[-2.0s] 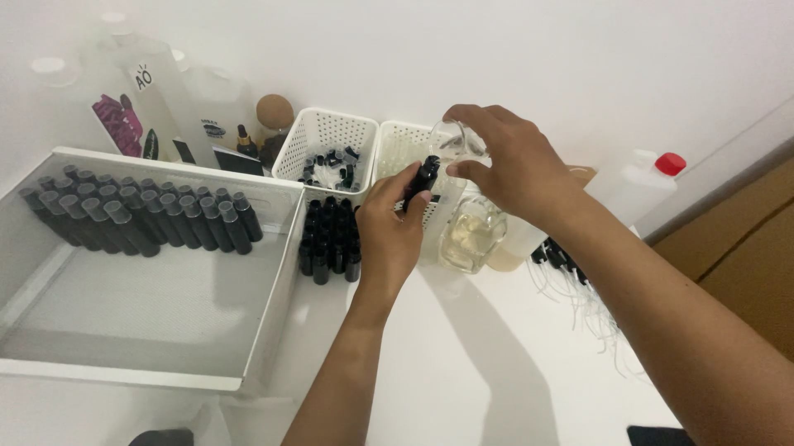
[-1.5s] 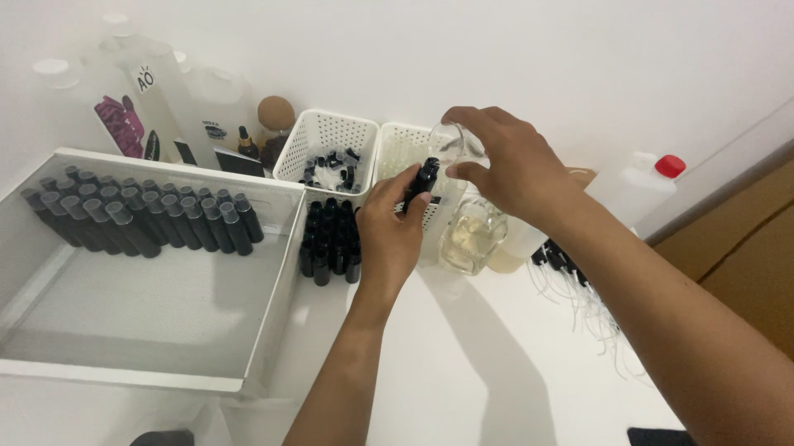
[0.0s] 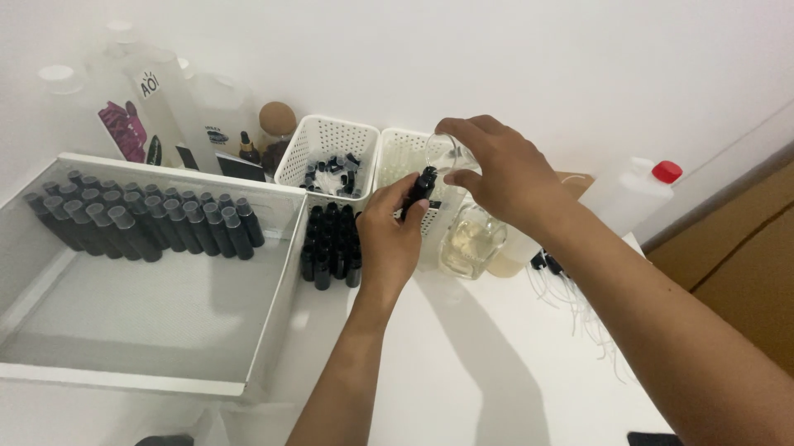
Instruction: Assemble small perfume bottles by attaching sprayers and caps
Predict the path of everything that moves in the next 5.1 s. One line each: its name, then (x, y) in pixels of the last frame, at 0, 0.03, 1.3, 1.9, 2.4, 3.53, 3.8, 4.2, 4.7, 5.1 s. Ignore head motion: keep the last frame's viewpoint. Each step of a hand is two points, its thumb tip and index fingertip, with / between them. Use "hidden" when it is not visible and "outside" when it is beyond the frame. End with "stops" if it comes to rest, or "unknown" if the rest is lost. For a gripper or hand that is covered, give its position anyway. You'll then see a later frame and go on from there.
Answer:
small black perfume bottle: (418, 192) (418, 192) (416, 193) (415, 193) (414, 194) (408, 182) (407, 183) (412, 185) (402, 182) (411, 186)
small clear glass beaker: (452, 155) (451, 155) (444, 154) (439, 155) (432, 155) (513, 289) (526, 324) (518, 330) stops
left hand: (421, 203)/(414, 176) (422, 204)/(414, 176) (419, 203)/(413, 177) (415, 203)/(413, 176) (414, 203)/(414, 177) (411, 196)/(402, 171) (409, 197)/(398, 172) (414, 198)/(401, 174) (408, 194)/(393, 169) (414, 199)/(407, 171)
right hand: (455, 178)/(440, 126) (455, 177)/(440, 126) (451, 176)/(432, 129) (451, 177)/(428, 132) (449, 175)/(419, 138) (499, 314)/(509, 271) (511, 347)/(517, 308) (572, 256)/(573, 240) (568, 244)/(568, 232) (656, 142)/(691, 126)

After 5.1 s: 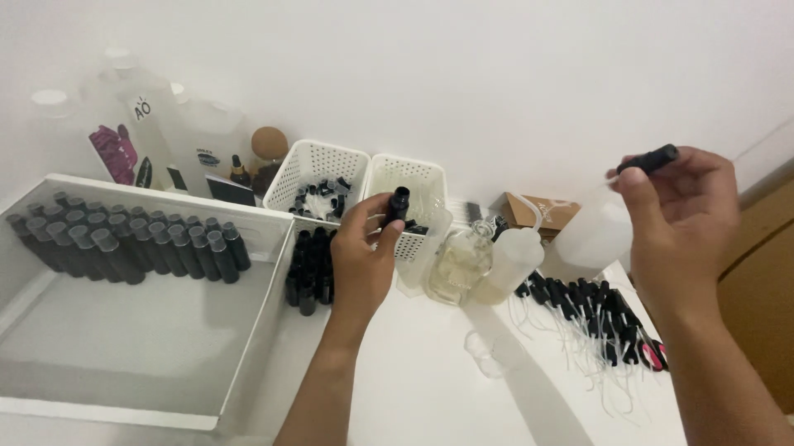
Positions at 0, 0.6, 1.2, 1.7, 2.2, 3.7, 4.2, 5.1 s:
small black perfume bottle: (395, 212) (404, 216) (394, 230) (394, 239) (383, 233) (414, 240) (428, 231) (411, 218)
black sprayer with dip tube: (648, 161) (518, 158) (432, 204) (433, 208) (416, 203) (423, 194) (441, 200) (399, 178)
left hand: (397, 224)/(391, 196) (409, 223)/(404, 199) (406, 229)/(410, 207) (429, 232)/(410, 212) (405, 218)/(406, 207) (408, 225)/(432, 223) (431, 235)/(438, 243) (416, 215)/(417, 195)
right hand: (627, 175)/(659, 161) (510, 164)/(528, 160) (416, 216)/(421, 198) (403, 207)/(426, 237) (414, 208)/(410, 197) (412, 202)/(407, 209) (433, 191)/(411, 215) (427, 237)/(412, 219)

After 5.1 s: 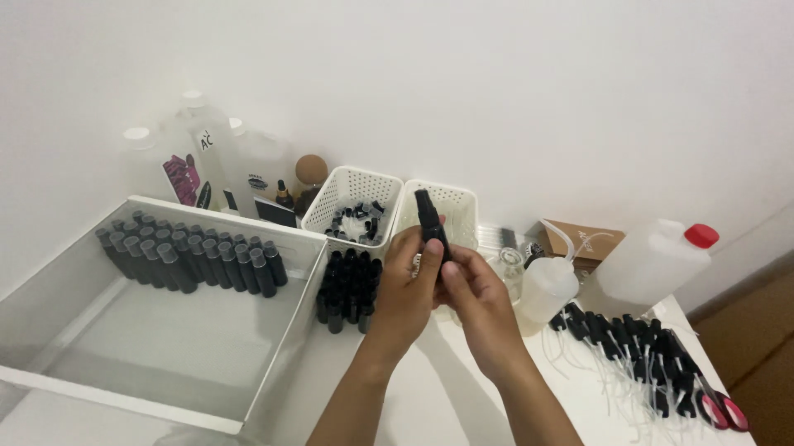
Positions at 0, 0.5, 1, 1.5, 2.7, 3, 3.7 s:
small black perfume bottle: (435, 245) (471, 235) (478, 233) (467, 237) (470, 298) (476, 306) (213, 256)
black sprayer with dip tube: (426, 207) (467, 194) (472, 191) (460, 195) (485, 266) hidden hidden
small clear cap: hidden hidden hidden (370, 175) (490, 258) (405, 249) (213, 230)
left hand: (439, 243)/(443, 223) (372, 199)/(384, 192) (340, 212)/(339, 210) (372, 186)/(369, 173) (498, 280)/(485, 244) (498, 290)/(491, 252) (223, 246)/(230, 225)
right hand: (450, 265)/(437, 246) (480, 253)/(477, 238) (490, 247)/(483, 236) (480, 251)/(472, 237) (495, 246)/(461, 273) (485, 256)/(460, 275) (489, 259)/(454, 251)

